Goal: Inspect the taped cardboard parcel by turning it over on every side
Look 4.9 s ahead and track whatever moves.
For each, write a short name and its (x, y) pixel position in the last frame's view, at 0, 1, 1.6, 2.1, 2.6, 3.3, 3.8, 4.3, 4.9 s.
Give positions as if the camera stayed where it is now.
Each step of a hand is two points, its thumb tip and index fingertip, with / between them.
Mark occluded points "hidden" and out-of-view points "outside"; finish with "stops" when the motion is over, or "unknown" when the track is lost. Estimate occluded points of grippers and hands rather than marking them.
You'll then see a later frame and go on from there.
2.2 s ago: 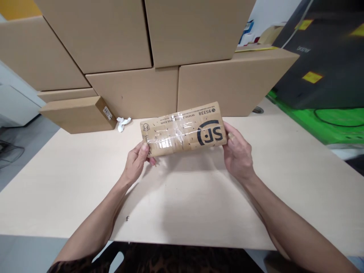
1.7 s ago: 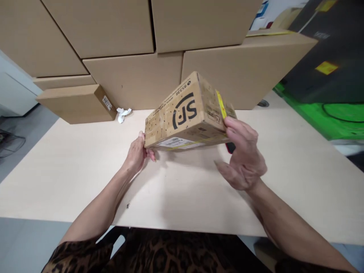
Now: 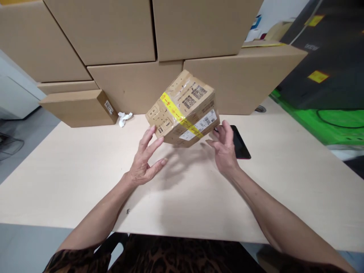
cardboard parcel with yellow tape: (183, 110) (190, 140) (192, 128) (184, 134) (182, 137) (182, 129) (186, 123) (191, 124) (178, 137)
left hand: (166, 162)/(163, 140) (154, 166)/(169, 136) (166, 160)/(169, 137) unknown
right hand: (206, 140)/(216, 121) (207, 154)/(207, 127) (223, 141)/(203, 126) (212, 167)/(204, 136) (196, 165)/(199, 133) (186, 165)/(207, 125) (182, 152)/(195, 136) (187, 147)/(179, 135) (205, 145)/(223, 113)

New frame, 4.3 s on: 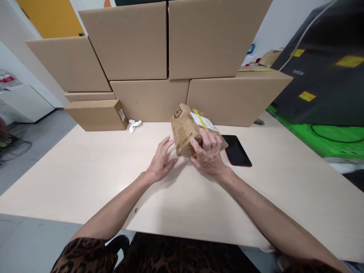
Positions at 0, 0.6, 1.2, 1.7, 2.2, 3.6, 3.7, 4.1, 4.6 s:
cardboard parcel with yellow tape: (196, 131) (185, 141) (178, 138) (179, 137) (180, 138) (181, 141) stops
black marker pen: (219, 132) (219, 132) (215, 134) (248, 132) hidden (213, 171) stops
smartphone with red case: (237, 151) (237, 151) (237, 151) (237, 151) (237, 151) (233, 147) (235, 147) (246, 147) (217, 156)
left hand: (175, 160)/(174, 139) (174, 166)/(159, 134) (172, 165)/(149, 128) (171, 162)/(148, 129) (171, 160)/(151, 128) (171, 162)/(153, 130) stops
right hand: (192, 153)/(186, 140) (210, 149)/(225, 121) (216, 135)/(211, 133) (248, 125)/(252, 132) unknown

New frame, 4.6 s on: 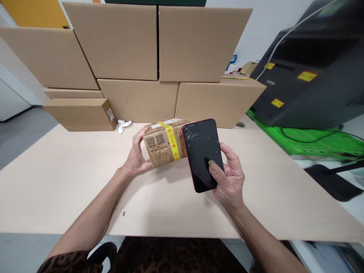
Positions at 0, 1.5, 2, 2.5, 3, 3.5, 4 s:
cardboard parcel with yellow tape: (170, 143) (173, 143) (174, 143) (176, 142) (181, 133) (171, 138) (167, 136)
black marker pen: (200, 170) (200, 170) (200, 170) (200, 170) (200, 170) (200, 170) (213, 164)
smartphone with red case: (204, 155) (221, 149) stops
left hand: (161, 164)/(144, 132) (163, 166)/(147, 132) (162, 165)/(148, 133) (164, 167)/(151, 139) (157, 158)/(157, 152) (155, 149)/(153, 135) (150, 145)/(144, 134)
right hand: (209, 163)/(216, 145) (222, 146)/(227, 148) (216, 152)/(229, 146) (209, 145)/(206, 145) (198, 149)/(189, 135) (196, 144)/(185, 140) (203, 144)/(204, 148)

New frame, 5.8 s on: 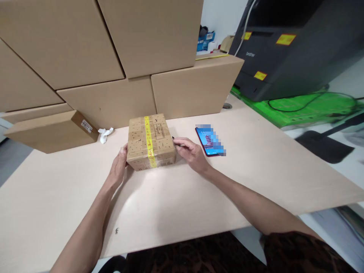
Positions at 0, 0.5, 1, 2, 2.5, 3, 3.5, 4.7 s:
cardboard parcel with yellow tape: (150, 142) (153, 142) (153, 142) (152, 132) (150, 140) (156, 152) (161, 143) (152, 144)
black marker pen: (179, 145) (182, 154) (182, 154) (182, 154) (182, 154) hidden hidden hidden
left hand: (123, 147)/(131, 141) (126, 148)/(137, 146) (125, 148)/(146, 145) (138, 162)/(130, 136) (109, 159)/(128, 137) (134, 152)/(127, 141) (150, 171)/(131, 140) (106, 145)/(116, 136)

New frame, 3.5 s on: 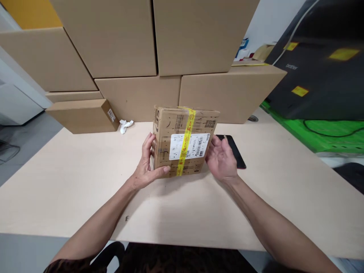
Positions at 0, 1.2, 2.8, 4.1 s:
cardboard parcel with yellow tape: (183, 142) (175, 141) (204, 148) (193, 162)
left hand: (168, 167)/(153, 133) (132, 134)/(139, 127) (161, 163)/(155, 130) (176, 193)/(192, 209)
right hand: (223, 136)/(204, 133) (188, 172)/(202, 132) (249, 128)/(222, 123) (226, 134)/(203, 135)

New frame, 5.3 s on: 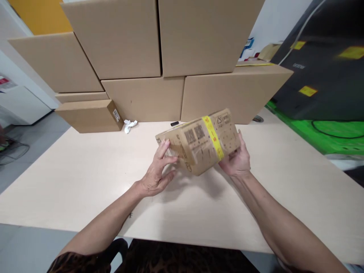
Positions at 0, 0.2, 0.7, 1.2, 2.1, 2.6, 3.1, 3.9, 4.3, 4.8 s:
cardboard parcel with yellow tape: (200, 142) (194, 147) (185, 155) (187, 143) (182, 148) (195, 145) (195, 152) (192, 148) (195, 166) (198, 146)
left hand: (175, 175)/(175, 156) (164, 168)/(158, 139) (161, 152)/(167, 141) (151, 157)/(152, 136) (164, 152)/(162, 139) (182, 185)/(163, 148) (174, 185)/(157, 133) (163, 193)/(146, 129) (172, 190)/(162, 137) (166, 172)/(154, 129)
right hand: (238, 130)/(220, 132) (237, 131)/(218, 135) (204, 142)/(196, 142) (230, 134)/(213, 138) (204, 144)/(197, 139) (230, 136)/(210, 134) (210, 170)/(202, 136) (210, 182)/(220, 126) (210, 187)/(209, 143) (226, 159)/(229, 115)

